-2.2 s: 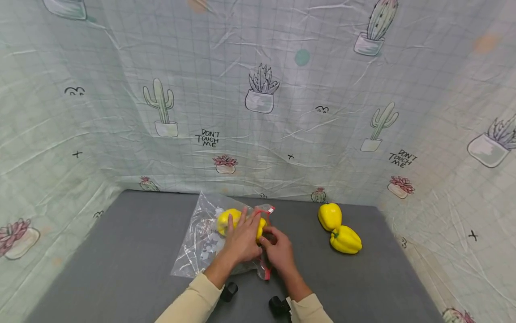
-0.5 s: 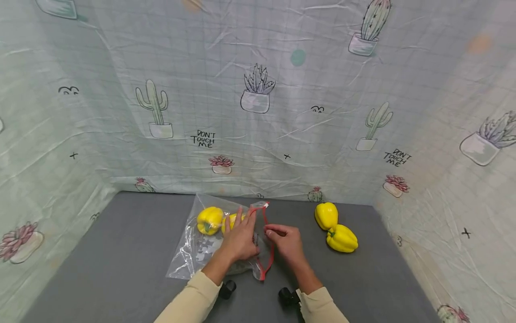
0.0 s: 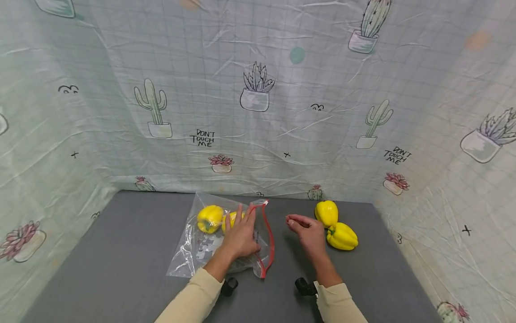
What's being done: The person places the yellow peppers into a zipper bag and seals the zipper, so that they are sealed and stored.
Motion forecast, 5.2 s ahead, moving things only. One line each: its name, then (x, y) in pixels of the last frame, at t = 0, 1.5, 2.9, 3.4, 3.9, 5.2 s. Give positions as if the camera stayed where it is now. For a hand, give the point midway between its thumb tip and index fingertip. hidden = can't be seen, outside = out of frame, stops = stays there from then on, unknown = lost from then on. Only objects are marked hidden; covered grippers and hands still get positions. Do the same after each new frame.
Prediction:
yellow bell pepper: (342, 236) (342, 236) (336, 235) (324, 234) (304, 237) (268, 238)
right hand: (288, 220) (352, 222) (343, 237) (332, 238) (312, 239) (271, 239)

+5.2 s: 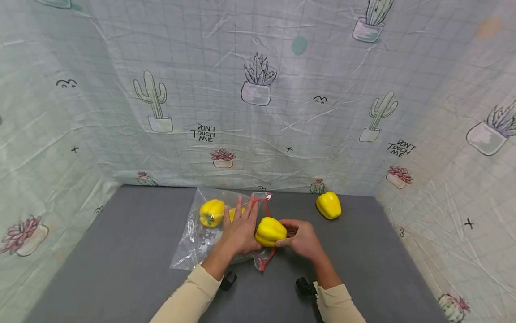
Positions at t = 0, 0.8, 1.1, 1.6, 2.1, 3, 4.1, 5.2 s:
yellow bell pepper: (271, 231) (263, 234) (261, 236) (259, 234) (259, 234) hidden (222, 238) (222, 233)
right hand: (274, 233) (260, 235) (259, 236) (257, 233) (256, 233) (252, 233) (254, 235) (329, 198)

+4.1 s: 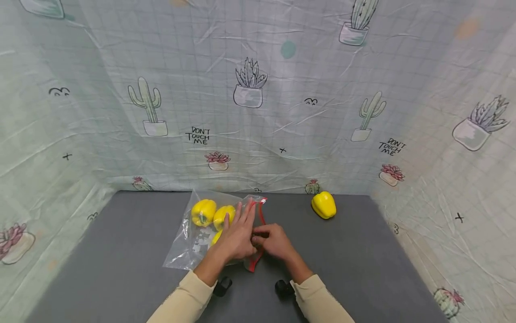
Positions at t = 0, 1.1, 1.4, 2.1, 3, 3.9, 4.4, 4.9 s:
yellow bell pepper: (218, 239) (206, 224) stops
yellow bell pepper: (323, 205) (323, 205) (322, 204) (320, 205) (308, 210) (294, 218) (286, 224) (277, 228)
right hand: (249, 236) (323, 198) (330, 200) (323, 206) (311, 211) (298, 219) (289, 224) (279, 227)

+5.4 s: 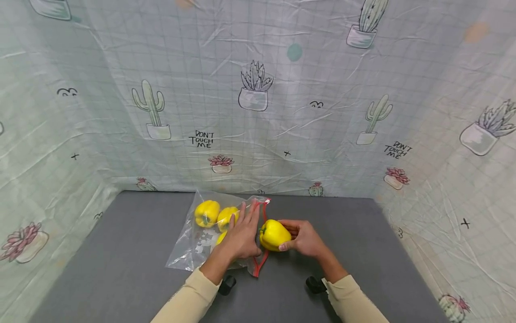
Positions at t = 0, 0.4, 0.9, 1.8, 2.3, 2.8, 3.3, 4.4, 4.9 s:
yellow bell pepper: (275, 235) (268, 238) (266, 240) (261, 238) (258, 243) (242, 240) (226, 238) (243, 239) (243, 239)
right hand: (275, 235) (269, 238) (263, 240) (262, 234) (258, 235) (253, 239) (253, 244) (270, 206) (267, 202)

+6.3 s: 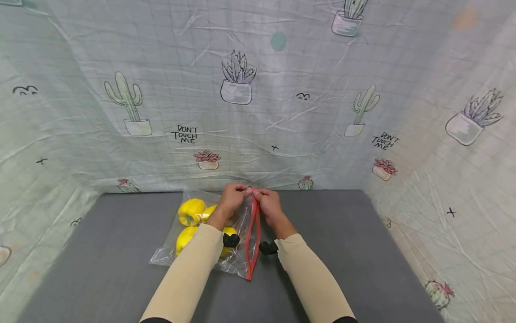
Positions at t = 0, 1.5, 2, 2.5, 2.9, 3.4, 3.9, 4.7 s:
left hand: (249, 190) (247, 189) (246, 188) (245, 187) (245, 187) (244, 186) (243, 185) (241, 183)
right hand: (251, 193) (249, 194) (250, 197) (250, 200) (251, 203) (251, 206) (251, 207) (253, 213)

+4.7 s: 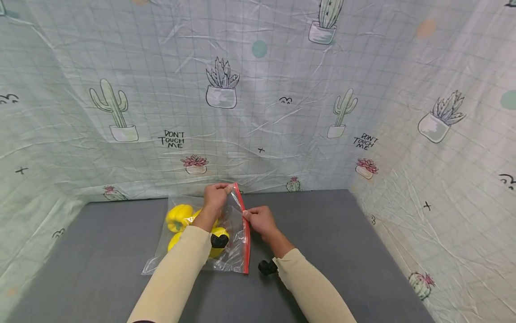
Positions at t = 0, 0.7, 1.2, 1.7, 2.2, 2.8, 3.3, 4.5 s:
left hand: (229, 186) (227, 186) (226, 185) (224, 184) (223, 183) (222, 181) stops
right hand: (241, 214) (242, 219) (243, 224) (244, 228) (246, 231) (251, 238) (253, 244) (256, 255)

